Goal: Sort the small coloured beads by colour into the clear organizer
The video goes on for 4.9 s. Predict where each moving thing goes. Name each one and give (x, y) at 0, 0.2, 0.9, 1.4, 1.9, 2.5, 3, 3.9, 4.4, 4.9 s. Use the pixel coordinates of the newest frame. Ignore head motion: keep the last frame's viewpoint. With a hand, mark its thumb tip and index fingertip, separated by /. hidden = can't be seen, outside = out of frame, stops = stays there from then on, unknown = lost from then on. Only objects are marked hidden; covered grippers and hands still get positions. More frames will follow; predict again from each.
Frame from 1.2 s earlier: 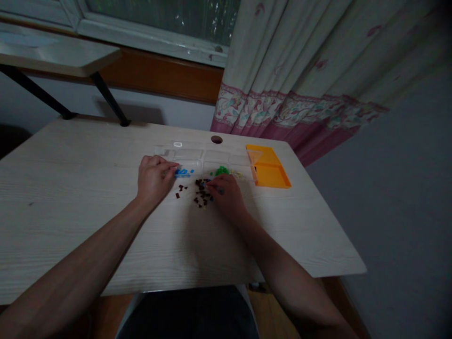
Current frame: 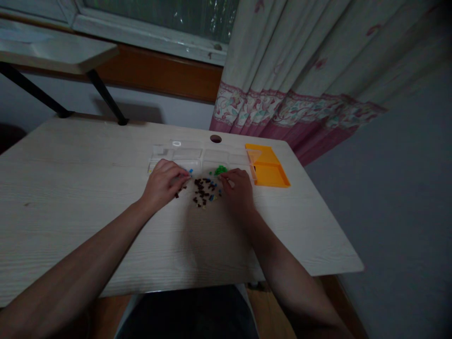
small blue bead: (213, 182) (213, 182) (213, 182) (210, 183) (209, 185) (209, 183) (206, 180) (193, 181) (188, 174) (188, 173)
left hand: (188, 178)/(188, 177) (186, 174)/(184, 174) (186, 174)/(185, 174) (186, 174)/(185, 175) (186, 173)/(185, 174) (176, 166)/(173, 167) (179, 169)/(180, 167) (192, 183)/(192, 181) (187, 175)/(186, 174) (187, 175)/(187, 174)
right hand: (221, 177)/(217, 177) (219, 180)/(216, 181) (214, 182)/(212, 183) (212, 186)/(210, 184) (211, 186)/(210, 187) (212, 184)/(210, 185) (211, 183)/(208, 183) stops

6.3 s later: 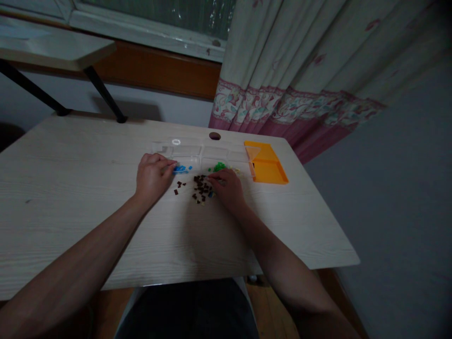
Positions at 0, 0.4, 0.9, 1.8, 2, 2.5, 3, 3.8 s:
small blue bead: (207, 178) (205, 178) (198, 183) (186, 171) (182, 167) (179, 167) hidden hidden
small blue bead: hidden hidden hidden (216, 184) (216, 184) (216, 183) (213, 178) (199, 183)
left hand: (175, 165)/(176, 164) (188, 176)/(192, 174) (196, 186)/(200, 182) (184, 171)/(184, 169) (181, 168)/(179, 167) (178, 166)/(177, 166) (175, 166)/(177, 162) (197, 187)/(200, 177)
right hand: (209, 178)/(207, 178) (206, 178)/(205, 179) (201, 183)/(200, 184) (221, 174)/(218, 175) (220, 181)/(218, 182) (219, 181)/(217, 183) (216, 179)/(214, 180) (201, 182)/(200, 184)

